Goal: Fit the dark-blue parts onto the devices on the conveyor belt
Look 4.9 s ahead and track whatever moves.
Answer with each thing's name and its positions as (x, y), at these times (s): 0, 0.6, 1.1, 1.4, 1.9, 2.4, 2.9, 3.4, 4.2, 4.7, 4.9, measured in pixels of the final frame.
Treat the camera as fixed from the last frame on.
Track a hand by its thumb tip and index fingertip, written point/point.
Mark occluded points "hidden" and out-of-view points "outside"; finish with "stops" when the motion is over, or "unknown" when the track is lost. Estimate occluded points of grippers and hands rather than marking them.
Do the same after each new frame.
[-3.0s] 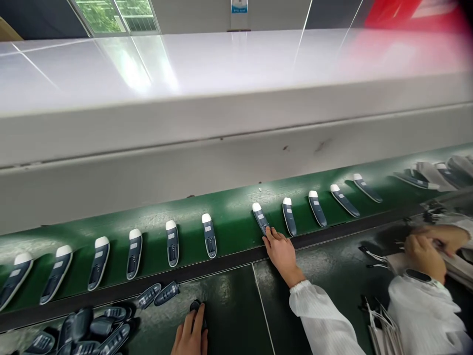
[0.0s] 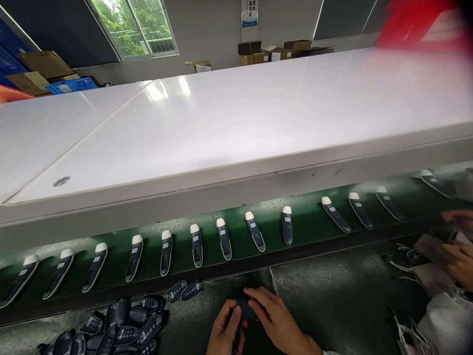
dark-blue cover: (245, 309) (269, 231) (278, 229) (285, 227) (384, 217) stops
dark-blue cover: (177, 291) (179, 288) (204, 284) (206, 287) (217, 279) (221, 292) (276, 257) (293, 227) (354, 229) stops
dark-blue cover: (191, 290) (191, 290) (191, 290) (191, 290) (191, 290) (191, 290) (171, 293) (192, 293) (331, 307) (301, 229) (302, 227)
dark-blue cover: hidden hidden hidden hidden hidden hidden hidden hidden hidden (264, 296) (267, 287)
left hand: (240, 301)/(245, 306) (194, 295)/(194, 280) (202, 303)/(209, 286) (200, 302)/(211, 285) (219, 292)/(221, 277) (221, 298)/(221, 299) (187, 295)/(183, 290) (199, 291)/(194, 287) (280, 294)/(279, 291) (256, 294)/(250, 288) (257, 287)/(252, 282)
right hand: (251, 309)/(240, 296) (272, 244)/(271, 235) (280, 243)/(278, 233) (284, 235)/(282, 230) (253, 295)/(246, 281) (228, 292)/(226, 282) (272, 257)/(275, 247) (294, 237)/(293, 228) (306, 287)/(291, 276) (293, 243)/(290, 234) (295, 239)/(292, 231)

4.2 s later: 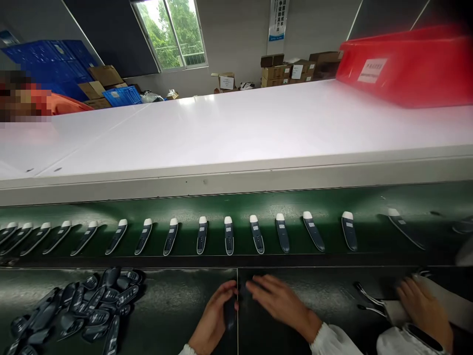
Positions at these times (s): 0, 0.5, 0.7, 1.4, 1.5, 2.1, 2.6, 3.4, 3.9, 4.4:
dark-blue cover: (234, 295) (264, 237) (267, 236) (253, 243) stops
dark-blue cover: hidden (216, 288) (221, 281) (253, 240) (258, 239) (279, 243) stops
dark-blue cover: hidden hidden hidden hidden hidden (104, 314) (103, 322) (254, 232) (315, 236) (315, 236)
dark-blue cover: hidden hidden hidden hidden hidden hidden hidden (201, 283) (208, 279) (229, 267)
left hand: (231, 290)/(234, 289) (215, 286)/(215, 282) (218, 281)/(218, 277) unknown
right hand: (258, 291)/(247, 278) (267, 251)/(267, 242) (270, 248)/(270, 240) (257, 252)/(260, 241) (260, 251)/(262, 242) (242, 278)/(244, 264) (189, 321)/(192, 291) (264, 247)/(267, 239) (265, 256)/(270, 250) (243, 265)/(243, 263)

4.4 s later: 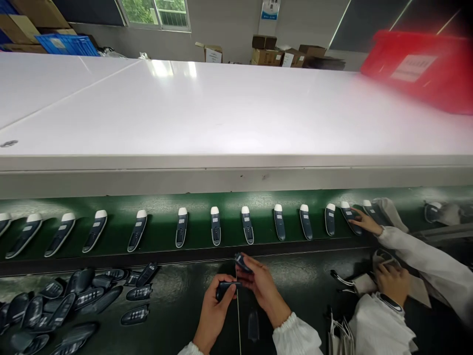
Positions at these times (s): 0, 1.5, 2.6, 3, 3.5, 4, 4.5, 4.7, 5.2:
dark-blue cover: (242, 262) (302, 236) stops
dark-blue cover: (224, 289) (193, 279) (264, 225) (296, 240) stops
dark-blue cover: hidden (205, 293) (217, 286) (226, 279) (248, 233) (258, 226) (266, 225) (271, 225) (281, 233)
dark-blue cover: (253, 325) hidden hidden hidden hidden (209, 309) (206, 309) (210, 305) (213, 300)
left hand: (234, 285)/(234, 286) (225, 278)/(226, 273) (218, 285)/(214, 279) (231, 278)/(228, 270) (222, 290)/(220, 272) (222, 306)/(216, 299) (216, 302)/(212, 295) (219, 299)/(215, 290) (228, 287)/(226, 278)
right hand: (245, 256)/(242, 254) (224, 271)/(224, 258) (269, 237)/(269, 227) (239, 280)/(237, 262) (254, 247)/(252, 234) (263, 239)/(260, 229) (273, 240)/(269, 228) (276, 236)/(273, 226) (238, 305)/(226, 289)

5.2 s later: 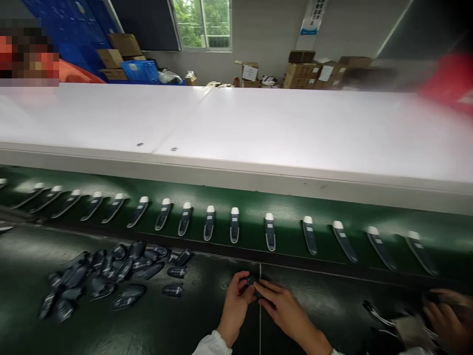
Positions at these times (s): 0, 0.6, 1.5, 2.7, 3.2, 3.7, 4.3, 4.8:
dark-blue cover: (251, 284) (282, 237) (336, 241) stops
dark-blue cover: (176, 271) (176, 258) (253, 272) (298, 236) stops
dark-blue cover: hidden hidden (263, 286) (262, 278) (272, 240) (278, 232) (293, 245) (293, 245)
dark-blue cover: (173, 290) (173, 290) (173, 290) (173, 290) (173, 290) (207, 279) (251, 265) (268, 235)
left hand: (256, 283)/(251, 276) (192, 269)/(190, 256) (244, 270)/(253, 274) (244, 273)/(241, 273) (237, 275)/(236, 269) unknown
right hand: (261, 304)/(251, 285) (280, 251)/(280, 241) (251, 276)/(250, 271) (257, 277)/(257, 258) (265, 257)/(268, 248) (274, 246)/(274, 237) (255, 274)/(250, 259) (269, 248)/(269, 237)

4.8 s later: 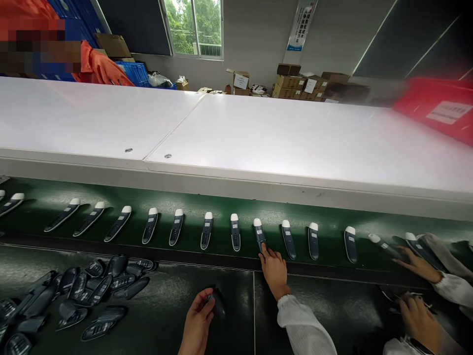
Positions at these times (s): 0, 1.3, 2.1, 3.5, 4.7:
dark-blue cover: (262, 242) (311, 254) hidden hidden hidden
dark-blue cover: (218, 302) (392, 242) stops
dark-blue cover: hidden (207, 354) (242, 291) (278, 269) (368, 236)
dark-blue cover: hidden hidden (155, 267) (264, 282) (295, 237)
left hand: (213, 297)/(212, 289) (131, 312)/(113, 301) (157, 277)/(159, 261) (259, 283)/(254, 282) (252, 279)/(246, 278)
right hand: (262, 255)/(263, 244) (234, 338)/(211, 340) (256, 304)/(245, 291) (258, 284)/(251, 272) (293, 250)/(293, 241)

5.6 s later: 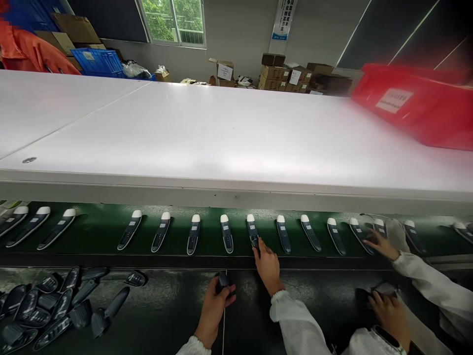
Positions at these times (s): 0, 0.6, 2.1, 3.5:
dark-blue cover: (255, 240) (259, 239) (299, 241) (299, 241)
dark-blue cover: (222, 282) (218, 286) (266, 240) (291, 241)
dark-blue cover: hidden hidden (171, 287) (260, 240)
blue and white thermometer device: (253, 232) (257, 234) (302, 237) (302, 237)
left hand: (230, 282)/(228, 277) (223, 284)/(221, 281) (179, 281)/(177, 278) (158, 295)/(161, 283)
right hand: (255, 249)/(256, 239) (258, 253)/(265, 239) (268, 250)/(268, 241) (260, 251)/(262, 242)

